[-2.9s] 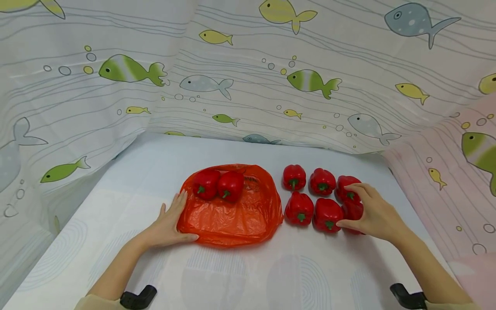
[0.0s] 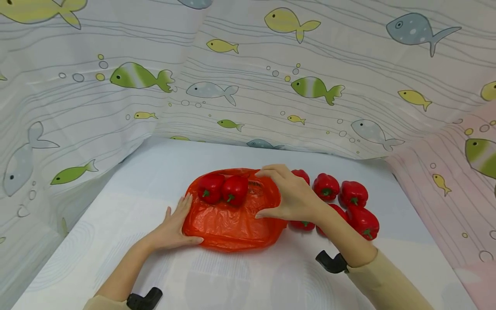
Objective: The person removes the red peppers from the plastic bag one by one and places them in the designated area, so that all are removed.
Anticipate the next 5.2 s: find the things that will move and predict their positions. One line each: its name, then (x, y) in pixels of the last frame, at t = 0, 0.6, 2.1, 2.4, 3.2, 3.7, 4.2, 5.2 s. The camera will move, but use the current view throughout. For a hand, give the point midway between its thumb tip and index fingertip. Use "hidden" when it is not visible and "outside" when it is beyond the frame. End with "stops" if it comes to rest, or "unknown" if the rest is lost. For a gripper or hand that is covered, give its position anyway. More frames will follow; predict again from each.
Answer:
red bell pepper: (235, 189) (235, 189) (233, 191) (232, 192) (234, 184) (237, 181) (246, 181) (285, 195)
right hand: (251, 196) (235, 191) (226, 184) (223, 191) (223, 182) (228, 182) (236, 182) (276, 196)

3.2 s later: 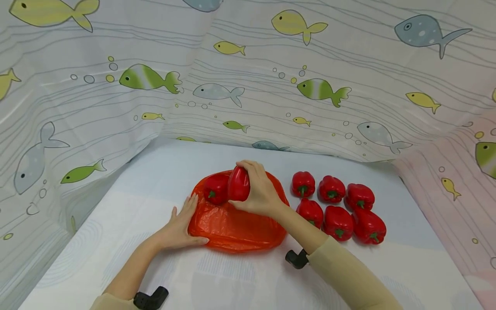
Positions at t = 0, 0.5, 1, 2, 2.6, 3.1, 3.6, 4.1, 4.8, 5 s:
red bell pepper: (239, 184) (243, 181) (251, 182) (291, 196) (314, 206) (333, 220) (322, 249) (323, 253) (326, 250) (327, 250)
right hand: (229, 183) (233, 182) (241, 183) (281, 197) (305, 207) (325, 222) (311, 252) stops

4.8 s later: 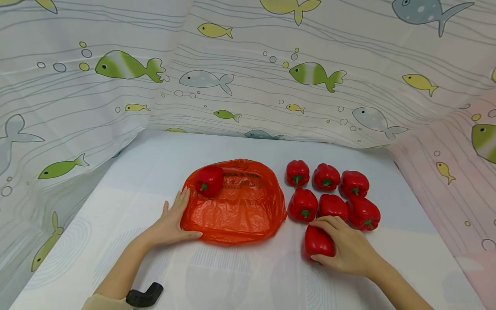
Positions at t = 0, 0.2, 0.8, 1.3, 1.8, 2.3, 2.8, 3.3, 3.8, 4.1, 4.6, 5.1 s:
right hand: (307, 244) (307, 244) (307, 239) (293, 225) (272, 210) (249, 202) (223, 189) (205, 178) (199, 178) (197, 178) (196, 182) (201, 181)

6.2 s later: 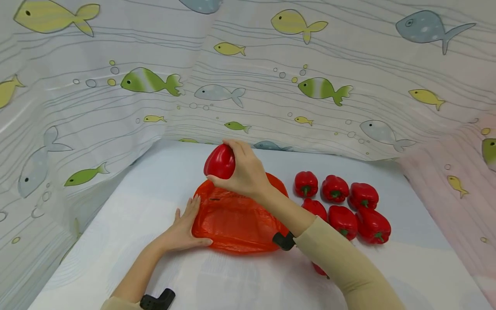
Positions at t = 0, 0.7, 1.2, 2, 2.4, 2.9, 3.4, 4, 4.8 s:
red bell pepper: (221, 163) (234, 170) (254, 173) (293, 178) (310, 183) (339, 200) (366, 216) (383, 246) (366, 263)
right hand: (211, 159) (223, 166) (243, 169) (283, 174) (302, 180) (329, 197) (356, 212) (370, 245) (351, 263)

